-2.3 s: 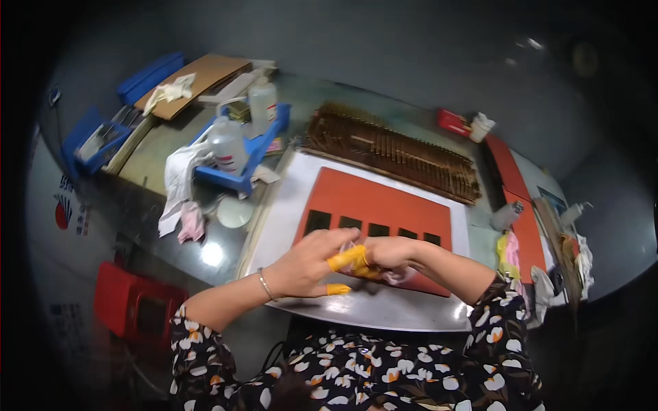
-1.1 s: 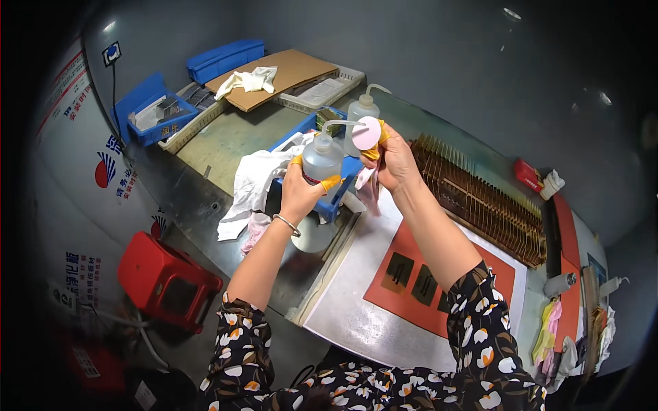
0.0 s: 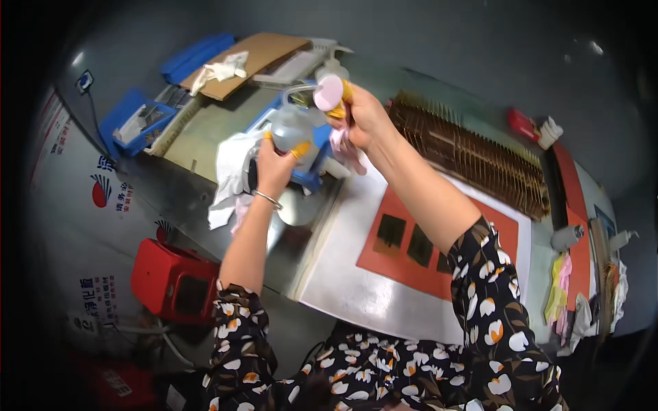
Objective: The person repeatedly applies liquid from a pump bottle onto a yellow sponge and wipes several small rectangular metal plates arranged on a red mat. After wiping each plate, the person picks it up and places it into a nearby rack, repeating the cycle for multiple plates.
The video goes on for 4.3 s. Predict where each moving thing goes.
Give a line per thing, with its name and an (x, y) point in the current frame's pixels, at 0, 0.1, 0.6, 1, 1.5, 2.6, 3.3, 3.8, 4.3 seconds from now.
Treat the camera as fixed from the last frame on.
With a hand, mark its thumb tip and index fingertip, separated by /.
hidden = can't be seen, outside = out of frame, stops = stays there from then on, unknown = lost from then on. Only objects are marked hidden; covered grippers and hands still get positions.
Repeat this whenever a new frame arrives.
translucent wash bottle with red label: (291, 129) (287, 131) (299, 152) stops
pink cloth-wrapped wiping pad: (332, 104) (351, 112) (459, 234) (437, 227) (436, 225) (431, 224) (466, 243) (455, 234) (458, 239)
left hand: (304, 146)/(285, 135) (303, 149)/(281, 135) (374, 266)/(369, 221) (376, 285)/(369, 251) (376, 284)/(368, 250) (374, 285)/(366, 250) (404, 292)/(400, 264) stops
right hand: (336, 84)/(328, 90) (359, 93)/(351, 104) (450, 231)/(450, 230) (384, 227)/(387, 222) (386, 228)/(387, 225) (389, 235)/(389, 231) (416, 243)/(416, 240) (411, 248)/(411, 242) (420, 253)/(420, 250)

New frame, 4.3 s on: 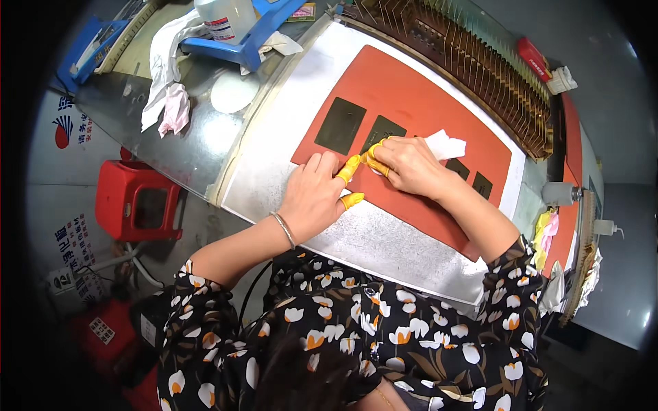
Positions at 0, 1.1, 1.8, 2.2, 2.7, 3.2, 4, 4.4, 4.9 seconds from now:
pink cloth-wrapped wiping pad: (439, 147) (475, 147) (473, 163) (477, 165) (487, 176) (474, 191) (498, 193) (492, 192) (487, 191)
left hand: (355, 197)/(354, 161) (373, 217)/(374, 177) (394, 220)/(395, 183) (394, 218)/(395, 183) (390, 217)/(395, 182) (392, 222)/(398, 181) (416, 226)/(422, 193) stops
right hand: (386, 155)/(387, 150) (468, 146)/(469, 143) (414, 160)/(413, 156) (418, 153)/(421, 151) (431, 163)/(431, 160) (437, 207)/(442, 206) (447, 171)/(450, 168) (449, 186)/(450, 184) (443, 187)/(445, 184)

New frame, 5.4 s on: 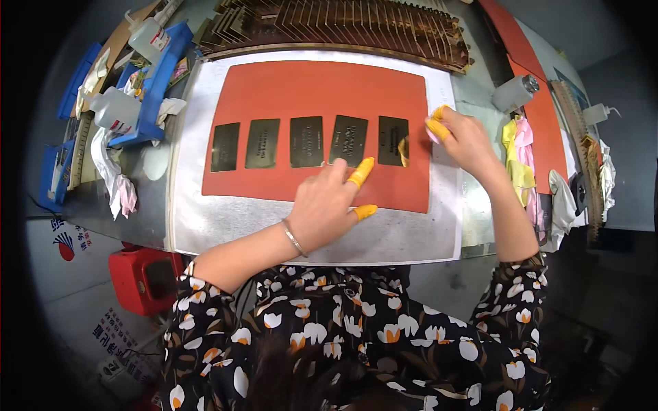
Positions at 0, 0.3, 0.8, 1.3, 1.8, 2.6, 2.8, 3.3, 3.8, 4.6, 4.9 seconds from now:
pink cloth-wrapped wiping pad: (436, 130) (392, 140) (442, 126) (447, 132) (448, 132) (478, 183) (488, 204) stops
rectangular metal plate: (306, 141) (306, 141) (306, 141) (306, 141) (306, 141) (306, 141) (306, 141) (306, 141) (306, 141) (319, 145) (313, 141)
rectangular metal plate: (347, 140) (347, 140) (347, 140) (347, 140) (347, 140) (347, 140) (347, 140) (354, 147) (370, 139) (352, 137) (352, 137)
left hand: (369, 208)/(364, 165) (382, 205)/(373, 171) (380, 206)/(372, 169) (381, 204)/(373, 168) (379, 205)/(370, 168) (352, 176)/(354, 109) (343, 170)/(357, 105) (344, 170)/(349, 115) (358, 166)/(370, 110) (315, 166)/(330, 112) (280, 171)/(287, 108)
right hand: (425, 136)/(430, 131) (390, 136)/(393, 132) (389, 137)/(390, 133) (401, 145)/(401, 141) (404, 162)/(405, 157) (435, 204)/(435, 198) (448, 203)/(449, 202) (447, 197)/(450, 197) (446, 198)/(448, 198) (451, 198)/(452, 197) (452, 198)/(453, 197)

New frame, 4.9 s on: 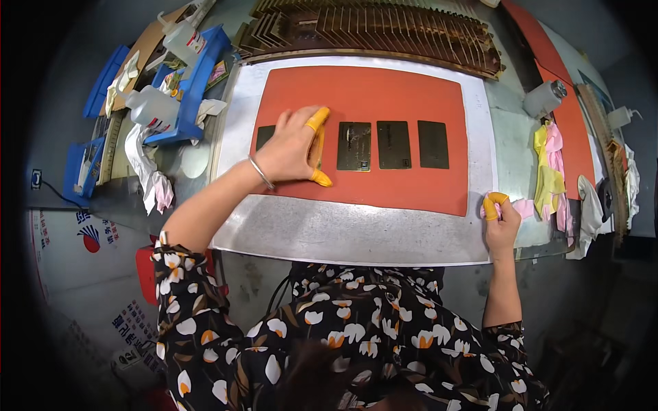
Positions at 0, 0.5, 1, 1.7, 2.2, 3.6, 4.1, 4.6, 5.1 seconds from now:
pink cloth-wrapped wiping pad: (519, 210) (522, 209) (522, 211) (522, 211) (522, 212) (170, 63) (155, 71) (156, 70) (162, 66)
rectangular metal plate: (265, 137) (265, 137) (274, 148) (266, 156) stops
left hand: (320, 175)/(326, 114) (316, 169)/(332, 122) (274, 169)/(275, 124) (266, 172)/(263, 119) (432, 169)/(428, 125) (180, 106)/(153, 108) (178, 108)/(160, 109) (178, 110)/(159, 108) (174, 109)/(153, 107)
right hand: (485, 201)/(486, 200) (490, 199)/(489, 198) (492, 200)/(491, 197) (486, 199)/(486, 198) (484, 203)/(487, 198) (168, 51)/(157, 52) (155, 60)/(144, 60) (155, 57)/(146, 59) (159, 45)/(155, 56)

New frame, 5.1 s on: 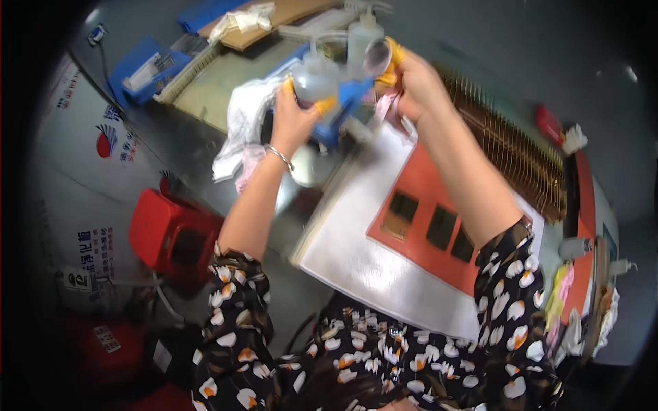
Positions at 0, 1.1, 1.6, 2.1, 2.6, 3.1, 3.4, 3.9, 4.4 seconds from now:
translucent wash bottle with red label: (315, 82) (326, 111) stops
pink cloth-wrapped wiping pad: (379, 65) (453, 213) (462, 213) (460, 219) (463, 210) (438, 228) (482, 223) (489, 228) (491, 224)
left hand: (329, 102)/(305, 80) (374, 268)/(376, 230) (372, 268)/(380, 237) (367, 262)/(375, 240) (365, 260)/(371, 236) (365, 265)/(373, 235) (381, 277)/(393, 252) (408, 292)/(417, 255) (410, 291)/(417, 255)
right hand: (391, 43)/(382, 49) (401, 196)/(402, 194) (411, 218)/(410, 215) (404, 223)/(406, 221) (417, 225)/(419, 220) (397, 255)/(401, 252) (469, 222)/(473, 220) (444, 207)/(442, 204) (438, 212)/(440, 209)

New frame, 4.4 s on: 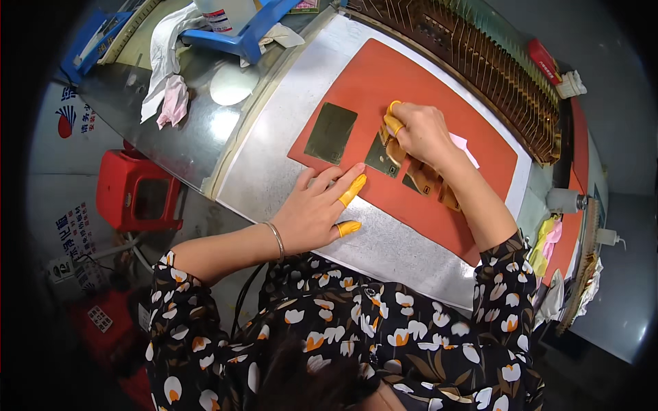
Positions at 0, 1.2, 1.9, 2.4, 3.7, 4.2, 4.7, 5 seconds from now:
pink cloth-wrapped wiping pad: (460, 147) (452, 165) (458, 159) (471, 164) (477, 171) (482, 188) (479, 187) (463, 186)
left hand: (353, 226)/(359, 181) (343, 217)/(348, 190) (340, 214)/(348, 188) (337, 214)/(347, 188) (336, 210)/(348, 185) (334, 208)/(348, 183) (332, 208)/(345, 184) (327, 208)/(343, 185)
right hand: (389, 128)/(393, 125) (382, 157)/(383, 154) (398, 167)/(399, 163) (417, 170)/(421, 168) (416, 169)/(418, 166) (432, 188)/(431, 186) (420, 164)/(422, 161) (421, 206)/(421, 203)

